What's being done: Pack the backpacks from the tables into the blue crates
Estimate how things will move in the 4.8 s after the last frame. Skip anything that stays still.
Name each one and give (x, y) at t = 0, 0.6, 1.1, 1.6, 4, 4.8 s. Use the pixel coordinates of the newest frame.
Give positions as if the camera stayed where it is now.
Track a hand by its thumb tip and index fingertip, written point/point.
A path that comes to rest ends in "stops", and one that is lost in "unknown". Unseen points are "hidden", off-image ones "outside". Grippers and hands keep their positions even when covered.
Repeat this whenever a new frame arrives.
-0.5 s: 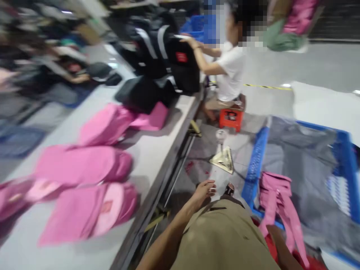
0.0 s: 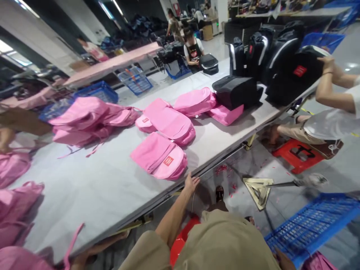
pink backpack: (159, 156) (163, 162) (172, 166) (202, 136) (211, 150) (281, 177)
left hand: (190, 171)/(191, 173) (177, 178)/(176, 180) (166, 165)/(166, 172) (203, 153)/(197, 149) (218, 171)/(213, 174) (276, 188)/(291, 185)

